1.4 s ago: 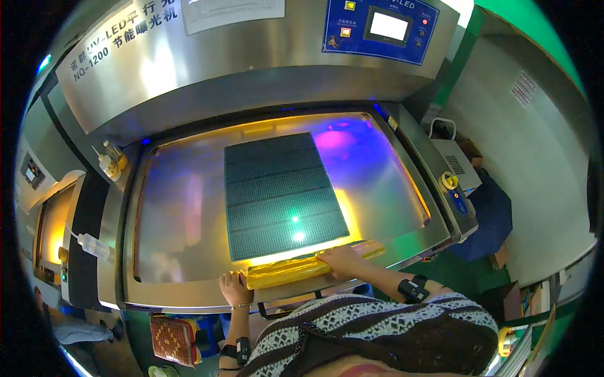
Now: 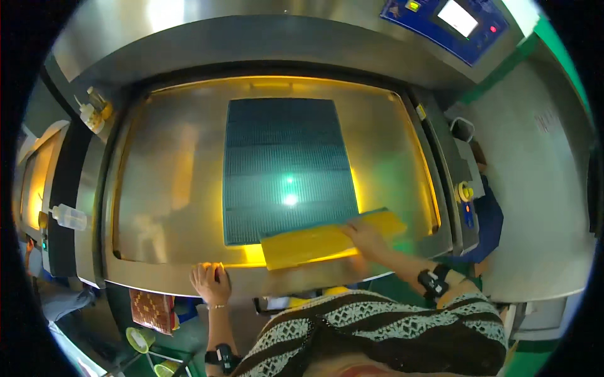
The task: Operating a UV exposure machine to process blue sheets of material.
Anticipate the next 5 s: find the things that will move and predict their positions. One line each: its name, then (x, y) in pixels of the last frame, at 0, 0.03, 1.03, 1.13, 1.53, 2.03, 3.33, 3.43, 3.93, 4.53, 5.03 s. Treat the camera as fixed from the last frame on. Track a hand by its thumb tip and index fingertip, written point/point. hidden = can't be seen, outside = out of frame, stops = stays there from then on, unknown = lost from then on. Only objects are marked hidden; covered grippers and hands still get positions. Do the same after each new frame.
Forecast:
yellow squeegee: (330, 240) (328, 228) (291, 215) (283, 155) (266, 105) (254, 235) (256, 220) (258, 228) (281, 220) (299, 206) (308, 209)
left hand: (219, 268)/(216, 268) (220, 269)/(216, 270) (173, 267)/(169, 262) (173, 267)/(169, 262) (174, 266)/(160, 255) (245, 258)/(232, 245) (230, 243)/(217, 236) (239, 244)/(226, 236) (219, 258)/(213, 252) (200, 282)/(198, 282) (200, 227)/(205, 229)
right hand: (352, 241)/(343, 222) (351, 232)/(343, 214) (324, 206)/(305, 192) (310, 149)/(295, 141) (290, 112)/(291, 109) (276, 249)/(272, 243) (323, 187)/(315, 180) (299, 225)/(287, 215) (308, 236)/(309, 231) (284, 239)/(280, 230) (238, 209)/(236, 200)

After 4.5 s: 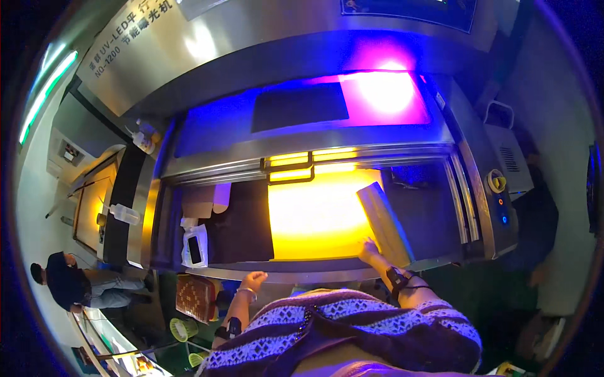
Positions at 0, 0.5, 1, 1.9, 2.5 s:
steel-framed exposure tray lid with black handle: hidden (311, 165) (306, 167) (258, 172) (193, 89)
left hand: (266, 275)/(264, 274) (280, 223)/(284, 225) (284, 233)/(288, 234) (215, 236)/(239, 217) (229, 195)/(230, 195)
right hand: (360, 250)/(358, 240) (323, 214)/(322, 205) (314, 250)/(316, 244) (280, 248)/(278, 236) (254, 52)/(259, 26)

